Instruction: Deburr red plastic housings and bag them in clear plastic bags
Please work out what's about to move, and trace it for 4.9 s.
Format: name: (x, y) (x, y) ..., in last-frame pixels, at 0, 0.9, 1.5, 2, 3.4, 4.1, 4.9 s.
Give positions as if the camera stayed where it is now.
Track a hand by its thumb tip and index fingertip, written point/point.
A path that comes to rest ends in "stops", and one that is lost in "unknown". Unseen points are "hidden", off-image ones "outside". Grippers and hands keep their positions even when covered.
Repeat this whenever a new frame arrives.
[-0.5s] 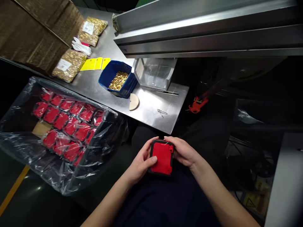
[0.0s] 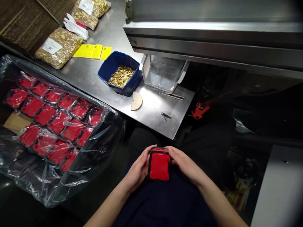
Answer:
red plastic housing with black rim: (159, 164) (138, 171) (142, 172) (143, 173) stops
beige half-round deburring pad: (137, 102) (140, 111) (156, 173) (148, 172) (150, 167) (152, 168) (156, 173)
left hand: (148, 152)/(157, 147) (131, 154)/(145, 150) (138, 153)/(150, 151) (139, 153)/(150, 153) (139, 149)/(151, 153) stops
right hand: (169, 148)/(160, 151) (139, 114)/(143, 110) (157, 181)/(157, 179) (154, 175)/(155, 174) (152, 173)/(154, 171) (153, 169)/(156, 168) (155, 172)/(157, 171)

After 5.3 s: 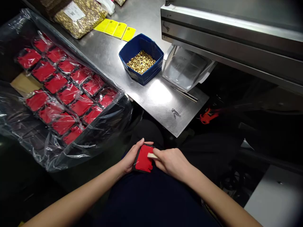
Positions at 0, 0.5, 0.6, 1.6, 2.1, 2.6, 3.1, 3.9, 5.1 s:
red plastic housing with black rim: (144, 159) (144, 158) (145, 159) (145, 160) (145, 159) (145, 158) (144, 158) (144, 159) (135, 158)
beige half-round deburring pad: (153, 156) (151, 159) (156, 160) (151, 164) (156, 161) (154, 156) (150, 157) (153, 97) (153, 97)
orange air blow gun: (208, 116) (208, 116) (208, 116) (208, 116) (208, 116) (208, 116) (208, 116) hidden (164, 173)
left hand: (145, 139)/(153, 144) (144, 139)/(153, 144) (145, 140)/(153, 144) (145, 140)/(153, 143) (144, 139)/(153, 143) (145, 139)/(153, 143) (145, 139)/(153, 143) (138, 142)/(150, 142) (136, 150)/(138, 138)
right hand: (155, 163)/(157, 161) (155, 163)/(157, 162) (156, 163)/(157, 162) (156, 164)/(156, 162) (155, 163)/(156, 161) (156, 163)/(157, 161) (155, 164)/(157, 162) (194, 107)/(191, 105) (161, 174)/(173, 170)

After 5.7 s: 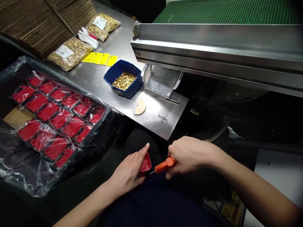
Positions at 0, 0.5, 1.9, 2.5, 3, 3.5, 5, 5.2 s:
red plastic housing with black rim: (144, 163) (133, 157) (145, 149) (144, 151) (144, 131) (142, 129) (148, 117) (148, 117)
orange air blow gun: (165, 165) (172, 158) (190, 118) (191, 116) stops
left hand: (144, 178)/(149, 147) (140, 152)/(133, 140) (140, 140)/(142, 140) (138, 135)/(143, 130) (143, 128)/(141, 121) (138, 125)/(137, 121) (163, 74)/(160, 81) (163, 73)/(160, 81)
right hand: (165, 167)/(176, 158) (171, 165)/(182, 162) (196, 116)/(191, 112) (150, 147)/(146, 143) (148, 128)/(153, 126) (145, 130)/(149, 127) unknown

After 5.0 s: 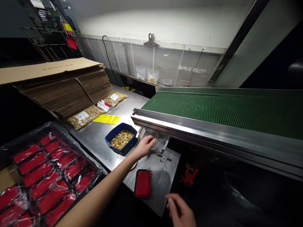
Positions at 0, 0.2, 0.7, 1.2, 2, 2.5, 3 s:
red plastic housing with black rim: (143, 183) (143, 183) (143, 183) (143, 183) (143, 183) (130, 226) (145, 223)
small clear plastic bag: (158, 141) (157, 146) (157, 148) (161, 188) (117, 226) (124, 212) (139, 205)
left hand: (157, 139)/(156, 143) (156, 140)/(155, 144) (152, 145)/(153, 143) (154, 188)/(155, 189) (114, 226)/outside (119, 214)/outside (127, 218)/(130, 215)

